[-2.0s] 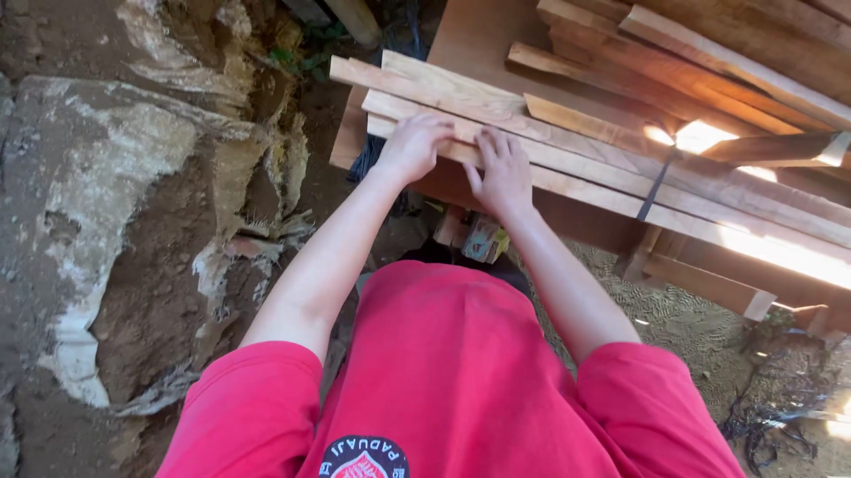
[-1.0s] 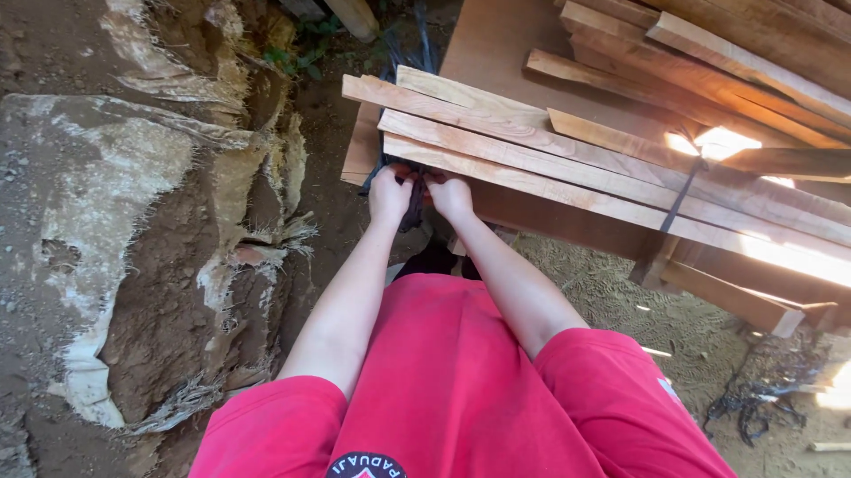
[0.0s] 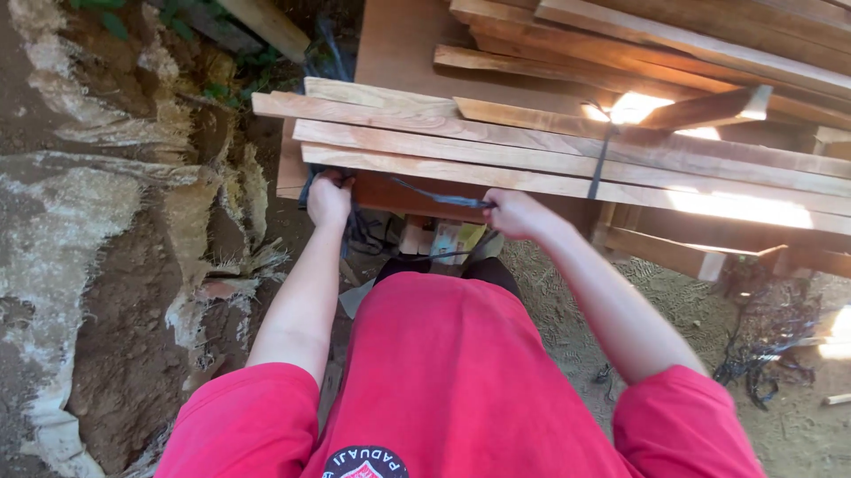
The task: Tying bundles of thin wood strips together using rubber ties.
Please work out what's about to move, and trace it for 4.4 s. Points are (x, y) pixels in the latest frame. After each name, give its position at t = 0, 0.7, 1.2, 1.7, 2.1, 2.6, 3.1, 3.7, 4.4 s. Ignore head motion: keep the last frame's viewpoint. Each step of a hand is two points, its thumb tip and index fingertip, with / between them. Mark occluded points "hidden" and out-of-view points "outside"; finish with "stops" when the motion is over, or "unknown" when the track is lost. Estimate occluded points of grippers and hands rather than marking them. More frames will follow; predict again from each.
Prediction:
black rubber tie: (459, 202) (719, 200) (719, 223) (716, 227) (726, 216) (734, 215) (758, 212) (761, 208) (744, 209)
left hand: (354, 182)/(342, 182) (564, 175)/(559, 170) (677, 200)/(666, 166) (665, 203)/(648, 165) (726, 198)/(681, 166) (740, 186)/(733, 163) (747, 190)/(737, 169) (748, 187)/(739, 166) (753, 227)/(759, 183)
right hand: (493, 214)/(486, 220) (737, 179)/(720, 179) (742, 185)/(736, 170) (741, 187)/(729, 171) (743, 191)/(741, 169) (758, 171)/(756, 170) (775, 175)/(774, 171) (775, 167)/(772, 175) (769, 157)/(761, 173)

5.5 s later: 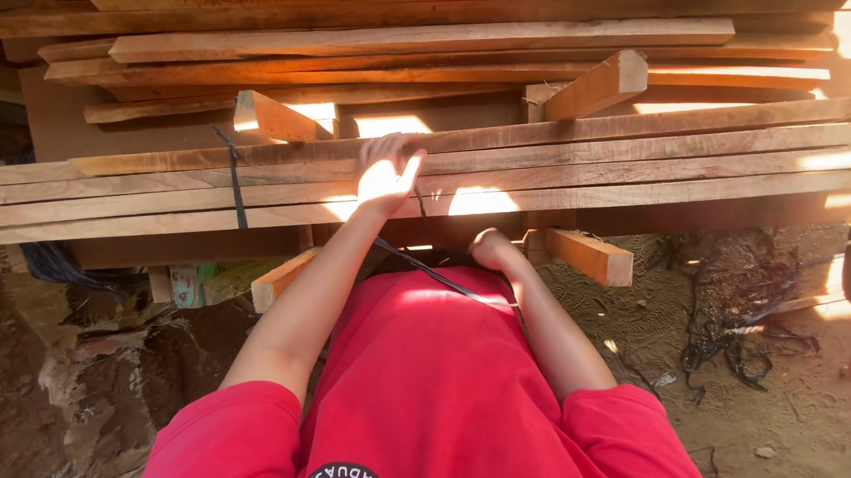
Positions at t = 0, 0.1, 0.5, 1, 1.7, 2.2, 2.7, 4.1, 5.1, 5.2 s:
black rubber tie: (419, 263) (418, 265) (421, 265) (408, 248) (436, 237) (443, 263) (443, 276) (482, 161) (479, 102) (481, 111)
left hand: (427, 155)/(418, 140) (428, 151)/(413, 129) (419, 134)/(423, 134) (391, 133)/(413, 129) (409, 136)/(419, 129) (430, 129)/(422, 127) (466, 137)/(440, 139) (457, 118)/(468, 130) (477, 102)/(486, 113) (479, 108)/(489, 116)
right hand: (471, 249)/(473, 256) (483, 232)/(477, 248) (490, 229)/(484, 230) (411, 205)/(440, 214) (463, 250)/(457, 256) (478, 235)/(469, 234) (469, 243)/(465, 235) (490, 164)/(485, 190) (465, 136)/(467, 138) (464, 138)/(466, 140)

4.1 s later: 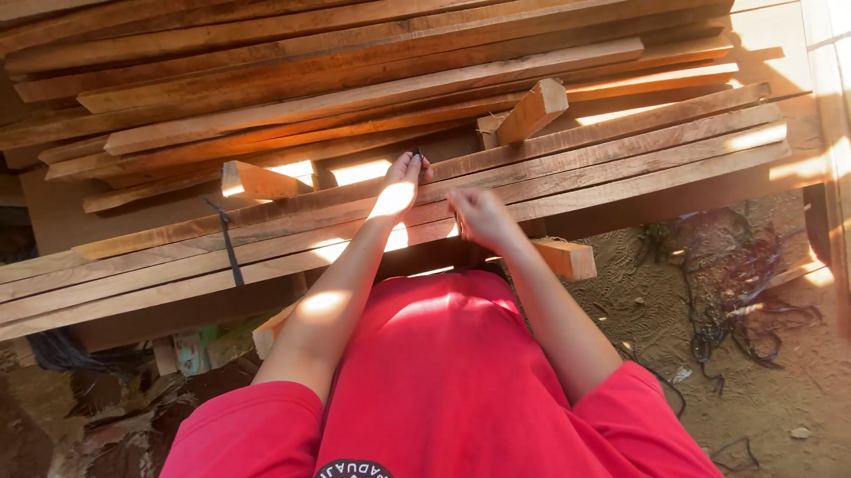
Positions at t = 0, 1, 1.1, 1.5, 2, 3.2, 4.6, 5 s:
black rubber tie: (445, 193) (434, 141) (437, 149) (434, 167) (462, 171) (448, 154) (439, 177) (431, 162)
left hand: (417, 158)/(430, 167) (433, 142)/(442, 150) (435, 147)/(445, 153) (428, 186)/(433, 167) (431, 153)/(425, 172) (433, 155)/(425, 174) (435, 147)/(435, 170) (428, 148)/(431, 168)
right hand: (453, 195)/(452, 219) (427, 173)/(429, 174) (426, 174)/(429, 176) (428, 172)/(430, 177) (456, 176)/(448, 178) (448, 153)/(441, 159) (443, 145)/(449, 137) (438, 169)/(435, 172)

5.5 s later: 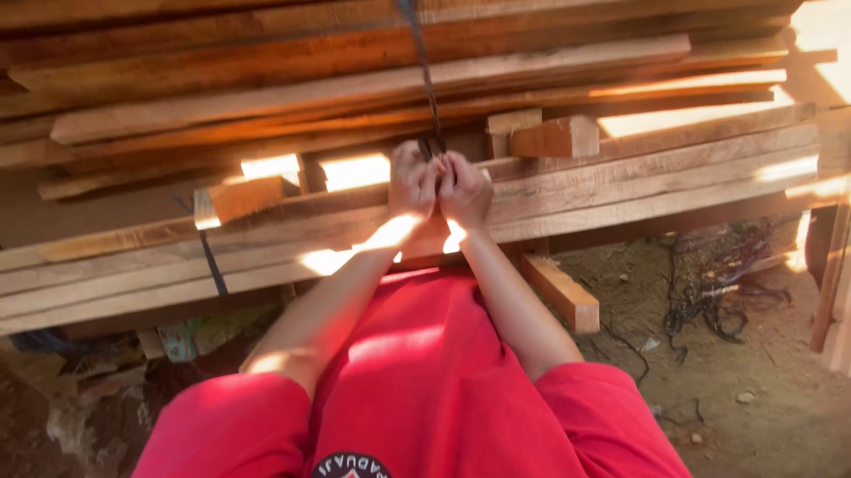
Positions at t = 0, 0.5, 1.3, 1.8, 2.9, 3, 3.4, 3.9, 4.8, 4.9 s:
black rubber tie: (441, 154) (441, 139) (448, 159) (447, 163) (445, 156) (443, 157) (435, 171) (446, 181) stops
left hand: (438, 158)/(439, 173) (453, 151)/(452, 155) (447, 160)/(445, 170) (443, 162)/(441, 167) (440, 143)/(445, 157) (440, 139)/(444, 153) (433, 123)/(431, 139) (442, 125)/(440, 146) (444, 145)/(450, 161) (441, 148)/(449, 159)
right hand: (444, 158)/(441, 159) (441, 160)/(443, 183) (452, 147)/(449, 162) (448, 168)/(441, 158) (445, 163)/(436, 159) (443, 167)/(434, 167) (439, 202)/(439, 201) (448, 193)/(449, 196) stops

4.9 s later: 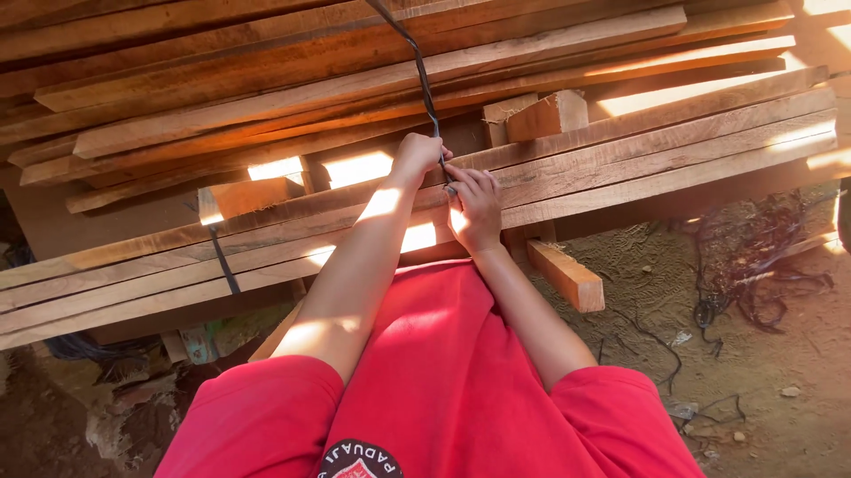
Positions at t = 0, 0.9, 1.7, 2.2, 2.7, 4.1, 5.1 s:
black rubber tie: (444, 171) (440, 161) (441, 176) (447, 172) (445, 150) (445, 168) (448, 165)
left hand: (440, 145)/(449, 156) (442, 165)/(442, 165) (446, 147)/(450, 166) (444, 135)/(451, 149) (450, 148)/(454, 156) (452, 137)/(458, 149) (449, 131)/(459, 148)
right hand: (444, 189)/(445, 192) (443, 131)/(434, 151) (432, 194)/(436, 201) (436, 194)/(438, 199) (438, 132)/(437, 155) (434, 185)/(438, 198) (458, 176)/(455, 191)

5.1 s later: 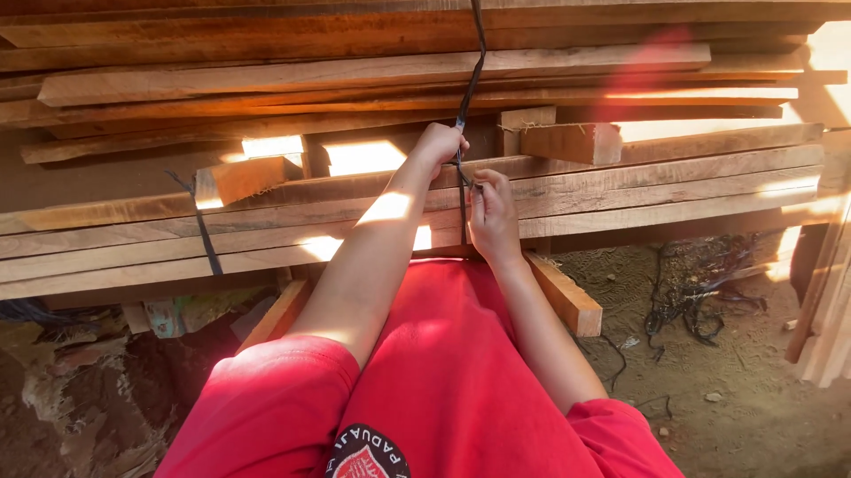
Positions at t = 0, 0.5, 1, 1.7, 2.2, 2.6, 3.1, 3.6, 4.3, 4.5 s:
black rubber tie: (460, 170) (459, 156) (462, 157) (465, 154) (463, 166) (462, 159) (458, 150) (458, 147) (463, 153) (464, 154)
left hand: (461, 131)/(469, 150) (466, 132)/(468, 144) (461, 128)/(466, 142) (465, 126)/(470, 144) (461, 135)/(467, 148) (457, 124)/(463, 136) (459, 101)/(468, 116) (458, 104)/(469, 114) (450, 155)/(454, 150) (461, 151)/(463, 141)
right hand: (475, 188)/(469, 202) (470, 135)/(454, 145) (472, 116)/(465, 135) (458, 167)/(471, 157) (459, 178)/(457, 179) (469, 152)/(460, 152) (456, 150)/(457, 152) (461, 149)/(455, 152) (463, 144)/(462, 151) (463, 145)/(463, 153)

